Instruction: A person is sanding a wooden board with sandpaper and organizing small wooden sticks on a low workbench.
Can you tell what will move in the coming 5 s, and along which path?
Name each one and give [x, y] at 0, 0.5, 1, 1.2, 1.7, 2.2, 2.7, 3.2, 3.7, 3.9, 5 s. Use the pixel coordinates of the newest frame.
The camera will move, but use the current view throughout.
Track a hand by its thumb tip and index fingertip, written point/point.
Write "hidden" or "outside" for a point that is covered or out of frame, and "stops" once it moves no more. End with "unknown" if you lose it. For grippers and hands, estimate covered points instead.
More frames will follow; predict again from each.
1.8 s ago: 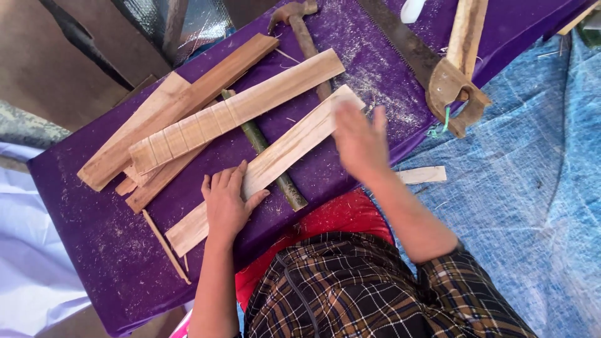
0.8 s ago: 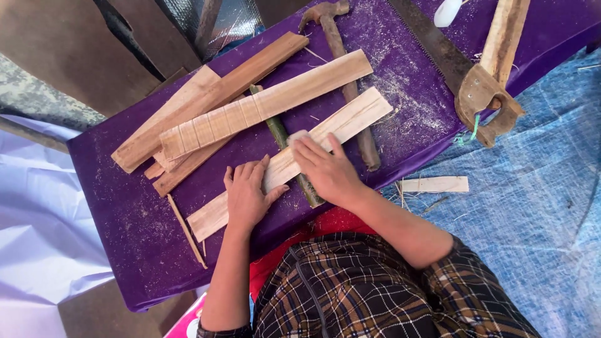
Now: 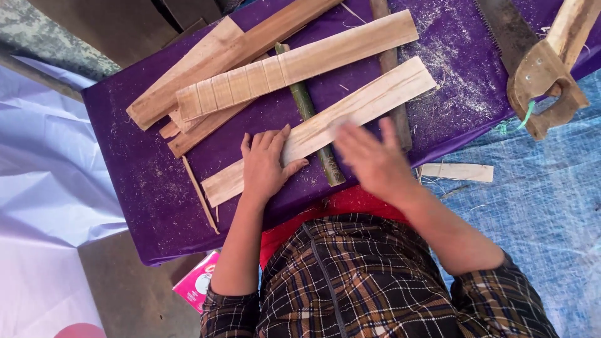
small piece of sandpaper: [341, 130] [337, 119] [380, 72] [319, 117] [411, 59] [381, 92] [364, 125] [353, 104] [370, 71] [316, 109] [374, 67]
right hand: [341, 157]/[335, 135] [335, 150]/[330, 129] [369, 91]/[369, 70] [317, 145]/[308, 129] [388, 85]/[393, 59] [371, 118]/[369, 100] [360, 151]/[353, 132] [347, 131]/[344, 110] [360, 101]/[355, 77] [316, 139]/[307, 123] [361, 96]/[359, 76]

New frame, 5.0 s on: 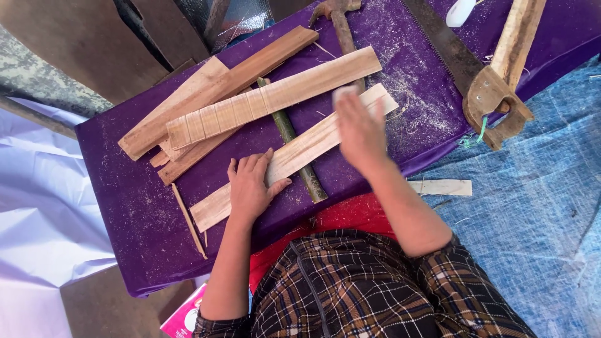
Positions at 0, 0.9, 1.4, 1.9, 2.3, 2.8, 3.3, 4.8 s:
pale wooden board with grooves: [294, 157] [294, 156] [295, 156] [294, 158] [293, 160] [292, 156] [308, 164] [302, 163]
small piece of sandpaper: [346, 96] [317, 147] [325, 133] [311, 143] [380, 108] [383, 108] [385, 127] [383, 110]
left hand: [290, 182]/[271, 151] [289, 180]/[271, 151] [286, 178]/[270, 151] [283, 179]/[269, 152] [285, 181]/[271, 151] [283, 176]/[276, 142] [286, 179]/[292, 164] [291, 186]/[274, 158]
right hand: [337, 120]/[334, 103] [322, 171]/[315, 154] [327, 161]/[321, 143] [312, 165]/[307, 148] [375, 129]/[375, 118] [373, 137]/[372, 120] [380, 154]/[376, 133] [366, 137]/[367, 119]

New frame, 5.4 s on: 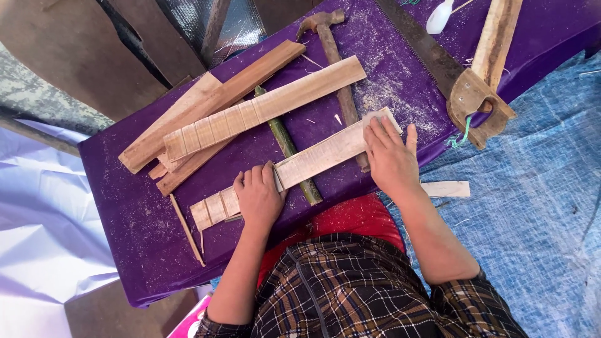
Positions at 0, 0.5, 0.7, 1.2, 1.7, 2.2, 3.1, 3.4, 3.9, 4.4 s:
small piece of sandpaper: [375, 121] [336, 151] [366, 128] [326, 152] stops
right hand: [363, 150]/[362, 132] [332, 175]/[325, 158] [358, 154]/[358, 137] [324, 180]/[318, 162] [324, 180]/[319, 162] [322, 178]/[316, 159] stops

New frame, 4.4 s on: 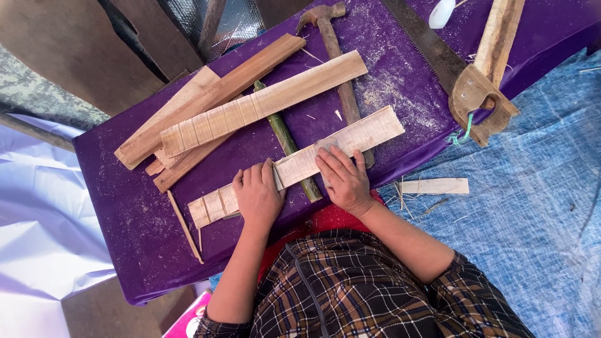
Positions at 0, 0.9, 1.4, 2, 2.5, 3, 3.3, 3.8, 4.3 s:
small piece of sandpaper: [327, 147] [327, 147] [327, 147] [327, 147] [309, 158] [362, 130] [306, 148] [318, 145] [379, 125]
right hand: [324, 173]/[314, 157] [323, 173]/[314, 157] [323, 174]/[314, 157] [324, 173]/[315, 157] [310, 180]/[299, 165] [354, 148]/[348, 136] [309, 171]/[299, 160] [321, 164]/[309, 151] [368, 152]/[363, 136]

